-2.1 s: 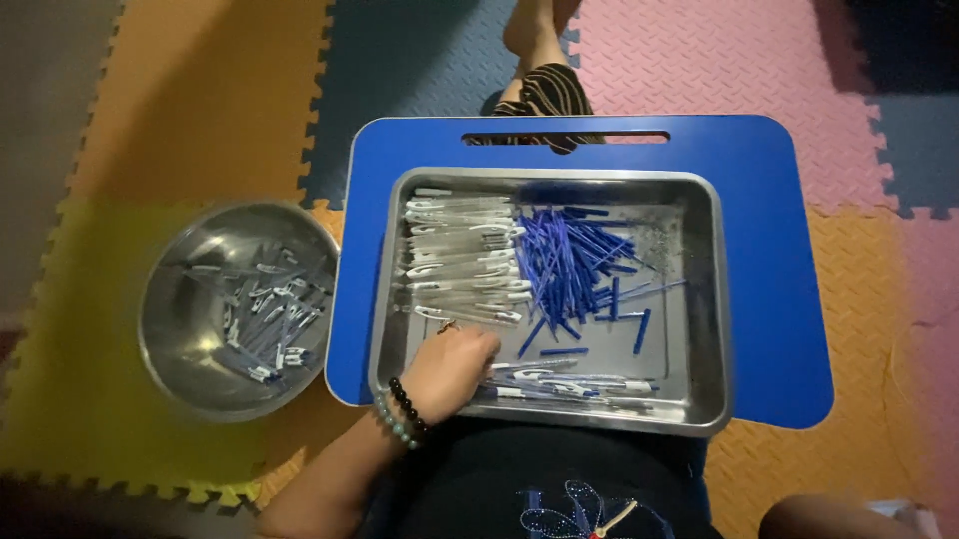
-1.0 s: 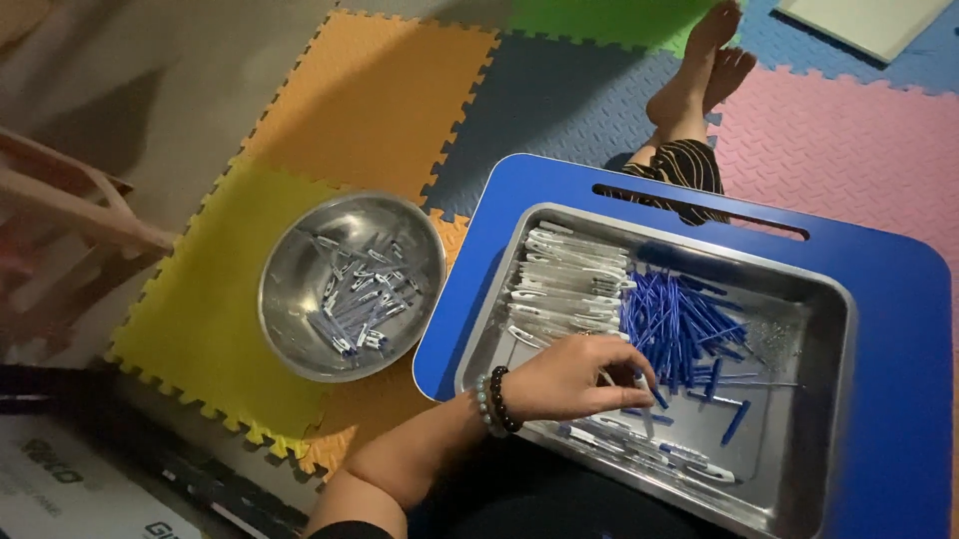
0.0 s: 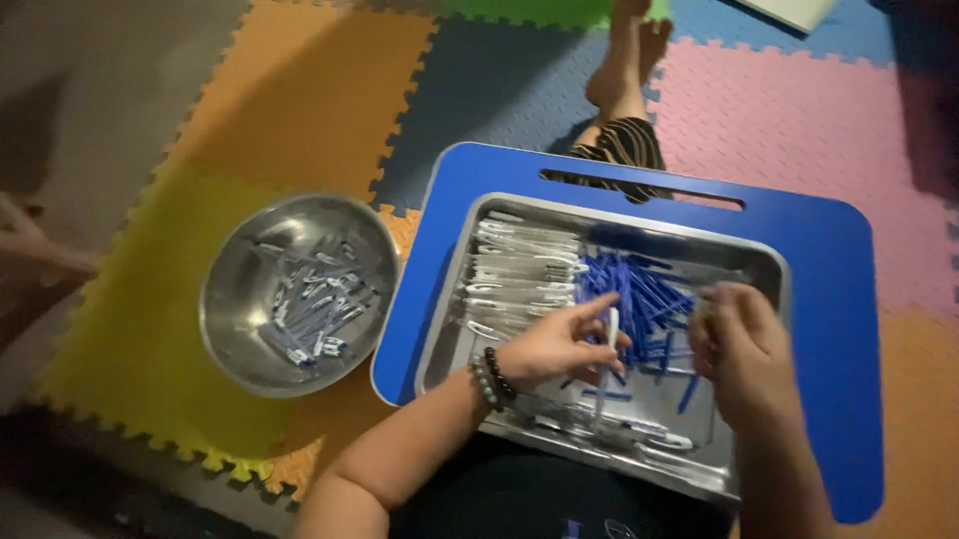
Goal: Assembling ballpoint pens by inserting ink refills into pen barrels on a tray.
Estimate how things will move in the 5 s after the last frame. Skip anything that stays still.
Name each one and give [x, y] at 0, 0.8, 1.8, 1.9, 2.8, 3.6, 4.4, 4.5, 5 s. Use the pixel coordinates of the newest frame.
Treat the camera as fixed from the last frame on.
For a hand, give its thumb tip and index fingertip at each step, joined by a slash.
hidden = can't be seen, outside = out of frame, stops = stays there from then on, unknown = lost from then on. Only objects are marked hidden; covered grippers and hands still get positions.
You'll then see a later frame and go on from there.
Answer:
clear pen barrel with white clip: [607, 359] [590, 351] [598, 347] [597, 348] [599, 349] [602, 363] [584, 334] [584, 335] [593, 343]
blue ink refill: hidden [661, 299] [660, 325] [659, 325] hidden hidden hidden hidden hidden
left hand: [610, 352]/[617, 291] [591, 335]/[604, 299] [602, 344]/[608, 290] [603, 344]/[607, 289] [599, 346]/[606, 304] [606, 362]/[621, 319] [588, 330]/[590, 290] [588, 332]/[590, 291] [600, 339]/[606, 298]
right hand: [722, 293]/[700, 298] [642, 312]/[648, 303] [609, 337]/[617, 322] [609, 338]/[618, 323] [632, 310]/[633, 294] [635, 307]/[632, 314] [620, 333]/[629, 327] [620, 334]/[628, 329] [617, 331]/[626, 319]

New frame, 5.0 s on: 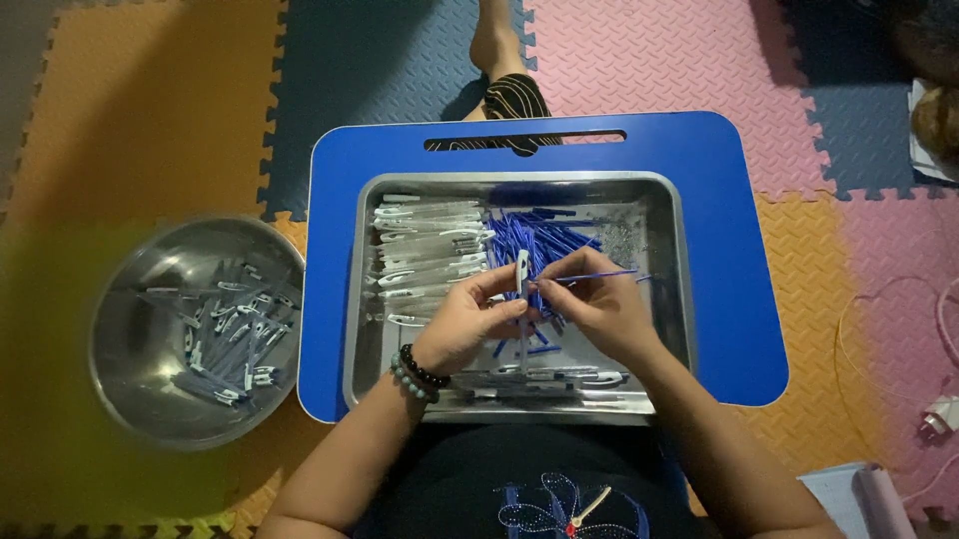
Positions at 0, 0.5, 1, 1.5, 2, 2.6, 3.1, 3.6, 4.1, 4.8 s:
clear pen barrel with white clip: [523, 308] [526, 310] [527, 309] [522, 304] [537, 335] [529, 348] [530, 348] [510, 328] [501, 316] [439, 261]
blue ink refill: hidden hidden hidden hidden hidden hidden [547, 303] [559, 269] [560, 279] [649, 234]
left hand: [528, 303]/[527, 262] [531, 306]/[527, 262] [528, 306]/[522, 262] [522, 296]/[515, 256] [542, 331]/[549, 290] [537, 324]/[546, 284] [534, 318]/[544, 293] [518, 300]/[531, 282] [509, 289]/[526, 278] [439, 264]/[384, 232]
right hand: [540, 292]/[548, 278] [534, 297]/[544, 283] [530, 296]/[541, 288] [550, 290]/[563, 239] [555, 262]/[557, 278] [561, 263]/[550, 265] [567, 262]/[556, 275] [578, 251]/[570, 251] [576, 256]/[570, 259] [653, 227]/[648, 232]

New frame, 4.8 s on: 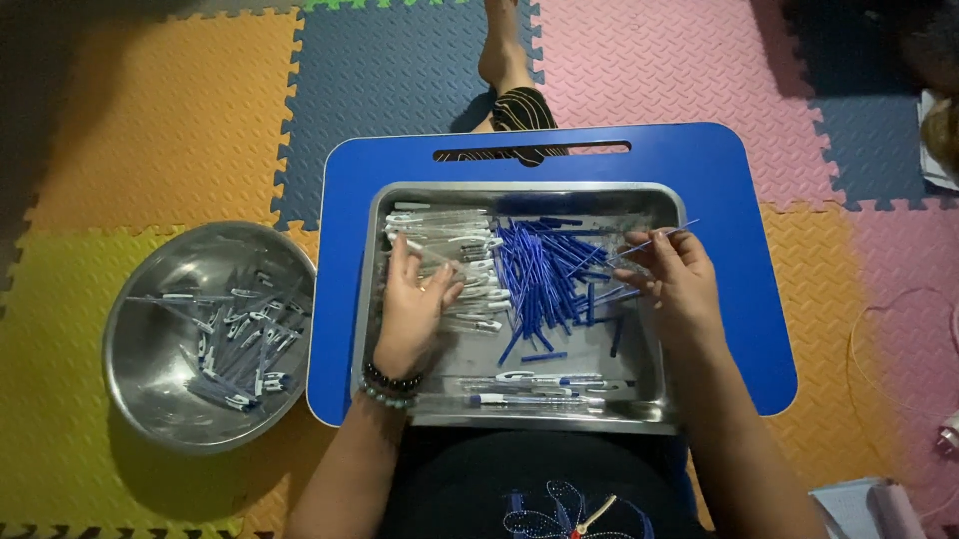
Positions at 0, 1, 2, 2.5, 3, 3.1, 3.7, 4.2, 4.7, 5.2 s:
clear pen barrel with white clip: hidden [521, 329] [531, 326] [530, 326] [530, 325] [530, 325] [527, 323] [543, 353] [545, 366] [544, 363]
blue ink refill: [656, 240] [605, 265] [585, 288] [575, 309] [576, 308] [575, 313] hidden hidden hidden hidden
left hand: [447, 268]/[393, 236] [533, 313]/[535, 286] [535, 314]/[536, 286] [538, 316]/[534, 284] [536, 313]/[533, 283] [537, 315]/[534, 283] [528, 311]/[530, 285] [545, 343]/[554, 312] [549, 356]/[560, 297] [545, 333]/[554, 305]
right hand: [661, 232]/[656, 237] [576, 283]/[577, 274] [545, 310]/[557, 292] [538, 311]/[549, 307] [538, 307]/[549, 305] [537, 308]/[547, 308] [546, 304]/[566, 240] [562, 280]/[563, 292] [608, 252]/[599, 254] [556, 293]/[552, 314]

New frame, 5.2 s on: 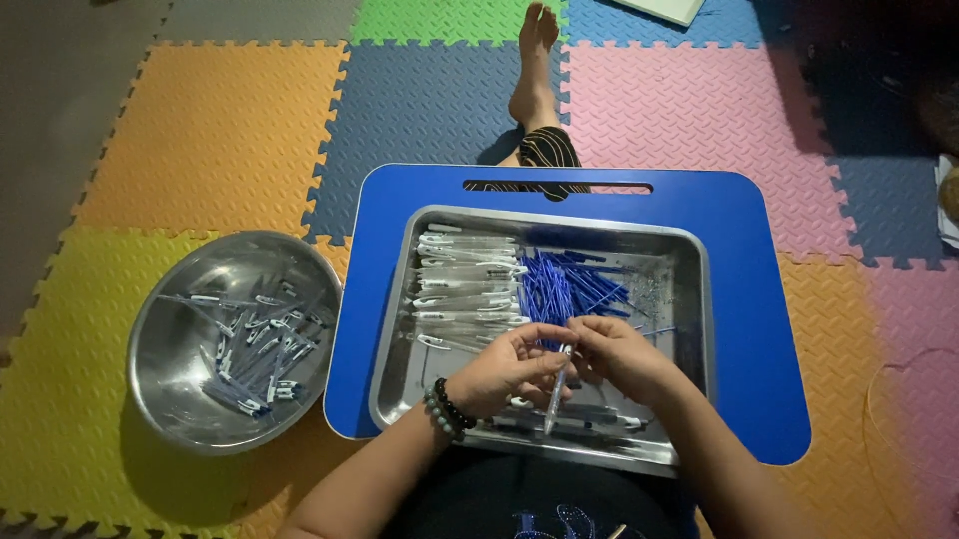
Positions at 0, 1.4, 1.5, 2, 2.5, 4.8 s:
clear pen barrel with white clip: [557, 388] [541, 369] [534, 361] [523, 333] [530, 324] hidden
blue ink refill: hidden [591, 304] [604, 294] [574, 333] [568, 342] hidden
left hand: [561, 358]/[570, 331] [548, 339]/[557, 332] [542, 333]/[552, 326] [538, 322]/[554, 323] [539, 321]/[549, 317] [543, 407]/[549, 407]
right hand: [572, 320]/[567, 340] [607, 286]/[594, 292] [612, 283]/[600, 288] [583, 308]/[576, 320] [571, 323]/[564, 326] outside/[945, 390]

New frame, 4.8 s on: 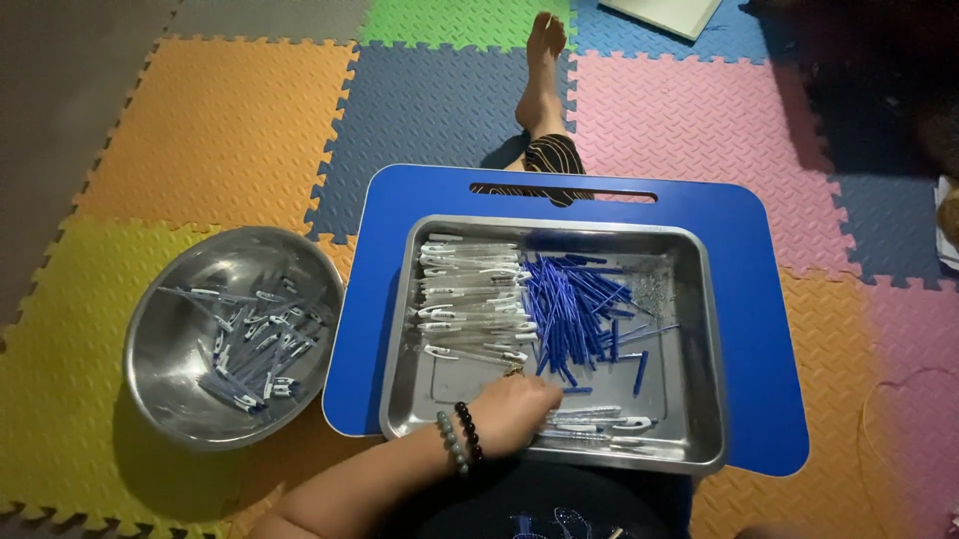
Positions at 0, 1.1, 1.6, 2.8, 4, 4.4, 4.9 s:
clear pen barrel with white clip: hidden [549, 349] [545, 352] [545, 350] [551, 389] [549, 383] [538, 366]
blue ink refill: hidden [619, 299] [607, 312] [583, 349] hidden hidden hidden
left hand: [540, 413]/[546, 414] [548, 315]/[545, 305] [540, 318]/[548, 300] [544, 315]/[544, 300] [563, 357]/[576, 328] [555, 336]/[566, 315] [552, 328]/[561, 326]
right hand: outside/[931, 408] [592, 311]/[590, 309] [562, 328]/[568, 316] [546, 335]/[548, 329] [674, 272]/[661, 271] [587, 307]/[572, 312] [596, 299]/[585, 302]

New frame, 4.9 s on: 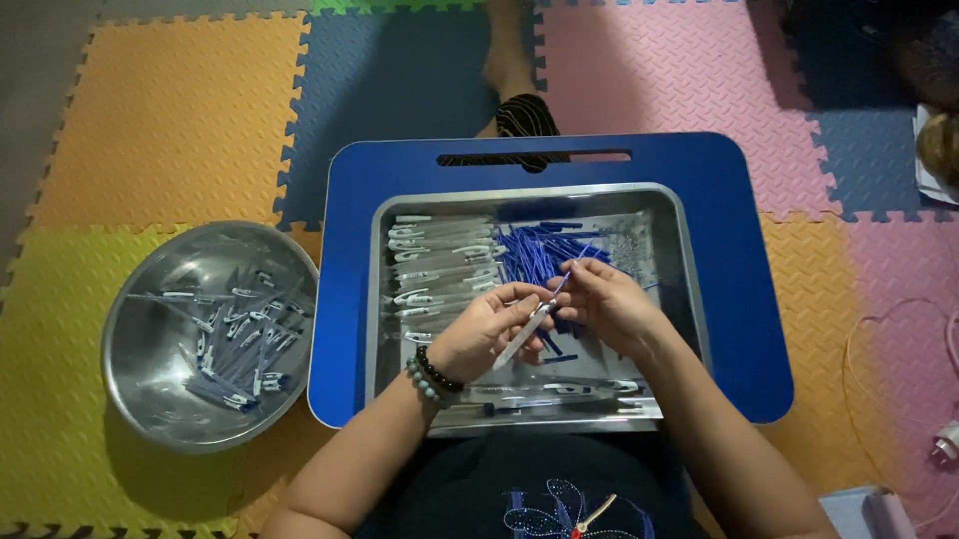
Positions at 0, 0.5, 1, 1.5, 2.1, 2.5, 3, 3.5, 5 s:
clear pen barrel with white clip: [523, 335] [461, 272] hidden hidden hidden hidden hidden hidden hidden
clear pen barrel with white clip: hidden hidden hidden hidden [541, 316] [544, 319] [546, 320] [545, 318] [549, 355]
blue ink refill: [566, 279] [667, 233] [673, 228] [681, 227] [602, 271] [599, 286] [599, 293] [589, 309] hidden
left hand: [533, 296]/[544, 293] [436, 253]/[429, 256] [502, 322]/[495, 322] [587, 375]/[589, 379] [546, 314]/[546, 278] [550, 315]/[553, 283] [549, 314]/[549, 280] [544, 314]/[544, 283] [553, 345]/[566, 289]
right hand: [578, 262]/[568, 267] [656, 240]/[661, 236] [664, 234]/[666, 234] [673, 228]/[668, 228] [564, 294]/[570, 280] [555, 306]/[565, 293] [557, 307]/[567, 293] [549, 304]/[555, 299] [623, 249]/[615, 252]

